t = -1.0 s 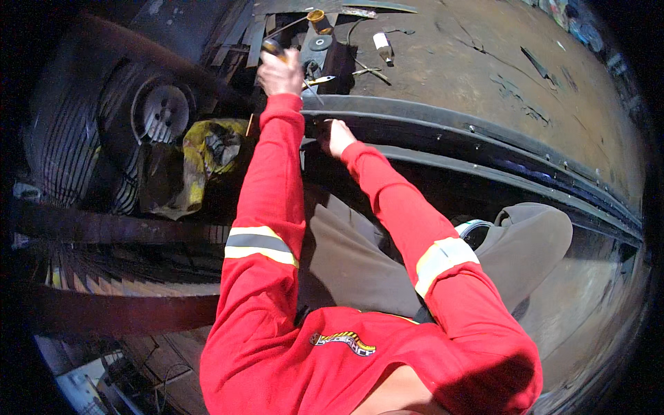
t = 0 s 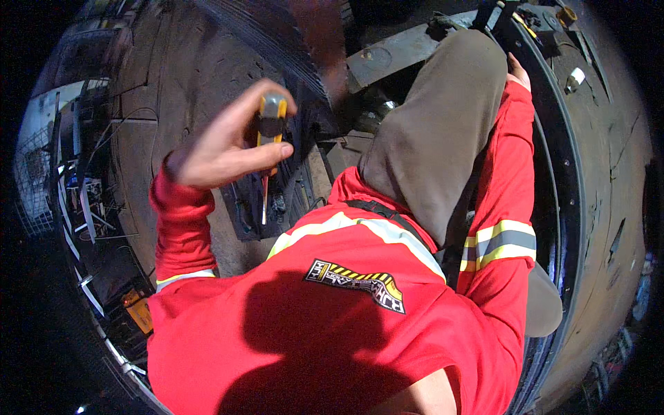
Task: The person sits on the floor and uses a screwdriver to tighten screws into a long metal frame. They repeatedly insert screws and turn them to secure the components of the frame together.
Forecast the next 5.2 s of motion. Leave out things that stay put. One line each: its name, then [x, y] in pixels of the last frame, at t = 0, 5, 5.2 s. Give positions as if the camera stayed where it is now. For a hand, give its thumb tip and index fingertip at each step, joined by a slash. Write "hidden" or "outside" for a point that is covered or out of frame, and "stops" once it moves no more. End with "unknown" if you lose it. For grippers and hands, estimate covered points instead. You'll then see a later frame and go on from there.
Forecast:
yellow and black screwdriver: [270, 140] [319, 185] [319, 185]
flat metal strip with holes: hidden [181, 164] [206, 143]
left hand: [290, 149]/[289, 110] [106, 134]/[112, 126] [150, 109]/[164, 110]

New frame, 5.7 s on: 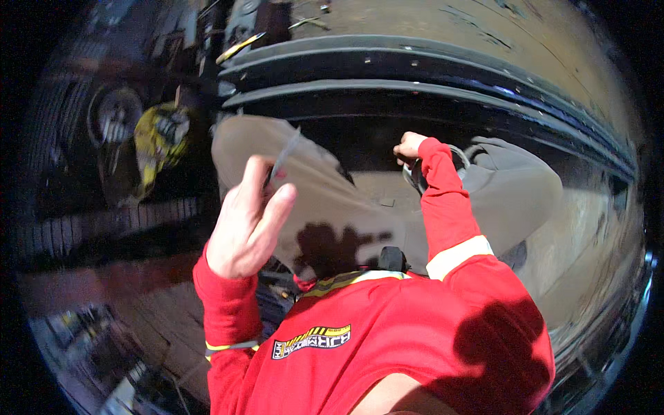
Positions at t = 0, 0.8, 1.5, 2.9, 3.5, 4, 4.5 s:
flat metal strip with holes: [278, 164] [311, 26] [305, 69] [311, 69] [324, 81] [334, 81] [334, 82]
left hand: [289, 188]/[275, 180] [329, 30]/[332, 13] [305, 73]/[313, 60] [313, 73]/[317, 62] [316, 84]/[324, 78] stops
right hand: [395, 153]/[400, 163] [419, 171]/[422, 167] [423, 189]/[424, 186] [438, 183]/[432, 184] [386, 71]/[390, 68] [376, 79]/[380, 75] [374, 82]/[376, 78]

